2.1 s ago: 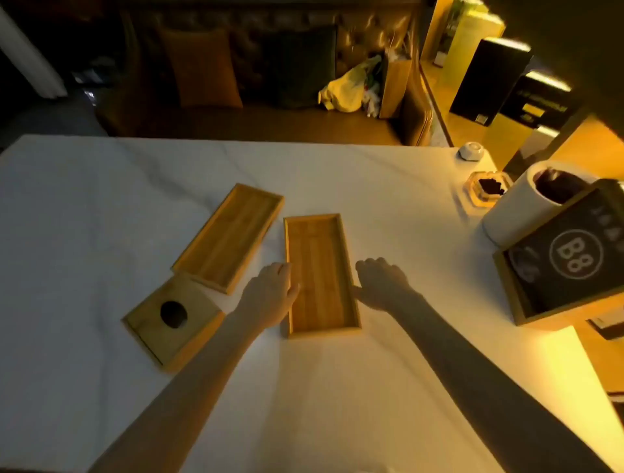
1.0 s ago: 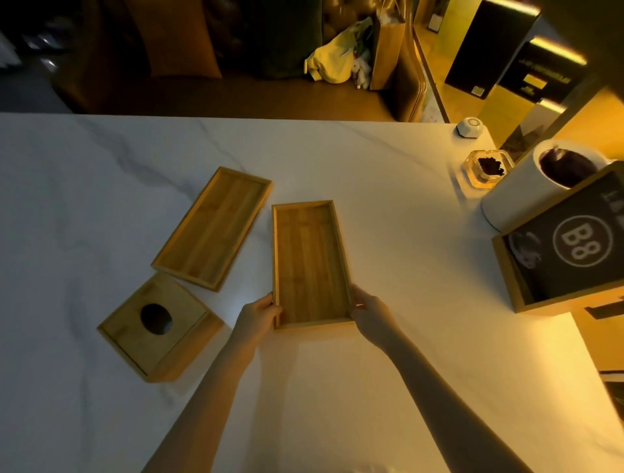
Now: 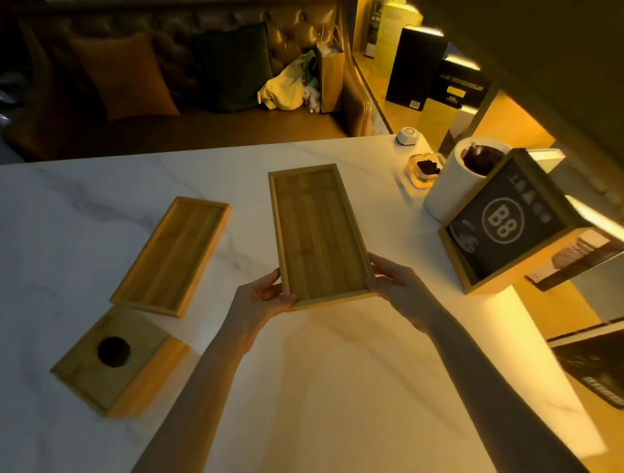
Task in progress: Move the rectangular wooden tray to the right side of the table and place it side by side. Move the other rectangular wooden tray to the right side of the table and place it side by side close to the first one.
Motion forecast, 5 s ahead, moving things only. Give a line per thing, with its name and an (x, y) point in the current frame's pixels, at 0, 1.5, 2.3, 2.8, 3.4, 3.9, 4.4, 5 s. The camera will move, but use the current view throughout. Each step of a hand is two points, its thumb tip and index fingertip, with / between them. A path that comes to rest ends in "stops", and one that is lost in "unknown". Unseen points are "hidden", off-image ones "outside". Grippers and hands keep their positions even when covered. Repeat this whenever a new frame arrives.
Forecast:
rectangular wooden tray: (320, 235) (412, 240) (410, 244) (414, 245) stops
left hand: (295, 298)/(286, 268) (401, 281)/(396, 264) (398, 284)/(391, 274) (400, 286)/(393, 276) (403, 287)/(394, 276) (404, 287)/(396, 278) (389, 274)/(383, 292) (191, 251)/(184, 235)
right hand: (366, 276)/(361, 251) (455, 278)/(448, 273) (436, 315)/(442, 288) (437, 325)/(442, 302) (441, 320)/(444, 298) (442, 318)/(444, 293) (419, 280)/(421, 284) (254, 237)/(255, 227)

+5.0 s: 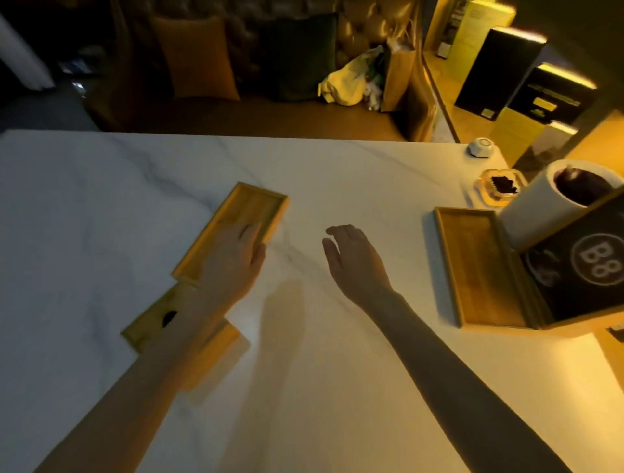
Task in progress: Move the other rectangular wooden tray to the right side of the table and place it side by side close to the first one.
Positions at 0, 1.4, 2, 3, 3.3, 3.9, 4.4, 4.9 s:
rectangular wooden tray: (237, 224) (255, 223) (369, 221) (410, 256) (409, 257) (406, 260) (409, 259) (415, 261)
left hand: (265, 242)/(257, 225) (212, 235)/(216, 228) (336, 254)/(336, 236) (379, 285)/(376, 267) (381, 287)/(375, 270) (376, 292)/(370, 275) (386, 314)/(375, 285) (391, 319)/(382, 290)
right hand: (328, 237)/(328, 226) (271, 249)/(276, 237) (409, 268)/(407, 242) (447, 300)/(449, 279) (448, 300)/(447, 281) (443, 308)/(444, 289) (428, 338)/(439, 306) (439, 342)/(450, 310)

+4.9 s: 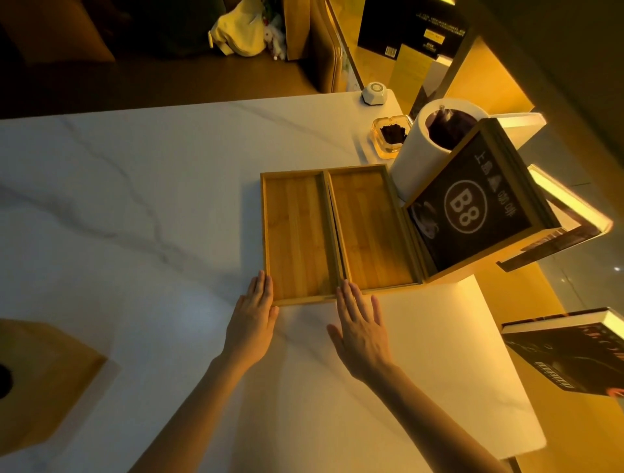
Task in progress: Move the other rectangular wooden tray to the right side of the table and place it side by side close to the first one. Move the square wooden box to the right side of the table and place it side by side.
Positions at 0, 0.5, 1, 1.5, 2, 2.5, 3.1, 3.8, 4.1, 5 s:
square wooden box with oval hole: (29, 380) (29, 380) (29, 380) (29, 380) (29, 380) (29, 380) (41, 369) (258, 305) (373, 316) (429, 344)
left hand: (277, 305)/(267, 274) (283, 306)/(271, 275) (285, 308)/(272, 277) (278, 305)/(272, 278) (148, 313)/(156, 320) outside outside (187, 315)/(184, 333) (329, 317)/(315, 341) (400, 345)/(388, 340)
right hand: (324, 320)/(337, 283) (330, 320)/(341, 283) (334, 320)/(342, 283) (342, 303)/(339, 282) (247, 265)/(244, 268) (41, 356)/(59, 341) (36, 383)/(79, 377) (280, 325)/(301, 305) (408, 338)/(419, 320) (470, 365)/(476, 347)

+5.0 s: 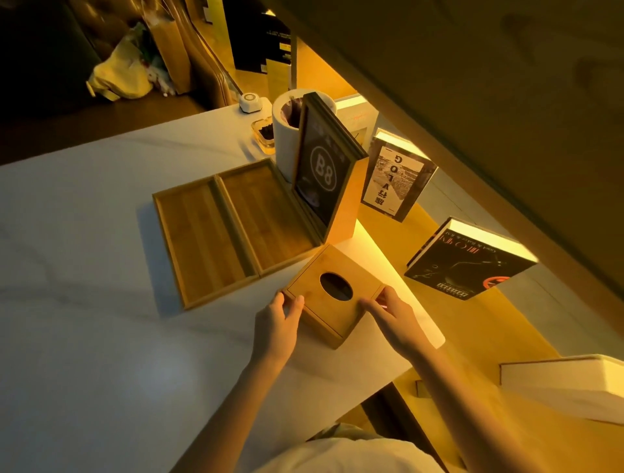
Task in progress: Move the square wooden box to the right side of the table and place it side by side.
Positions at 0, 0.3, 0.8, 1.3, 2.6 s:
square wooden box with oval hole: (333, 293) (334, 293) (334, 295) (334, 295) (353, 258)
left hand: (299, 296)/(293, 299) (336, 321)/(296, 282) (329, 320)/(296, 280) (327, 327)/(297, 283) (347, 281)/(320, 242)
right hand: (353, 291)/(366, 280) (364, 302)/(377, 262) (351, 317)/(376, 281) (348, 327)/(369, 294) (364, 282)/(384, 254)

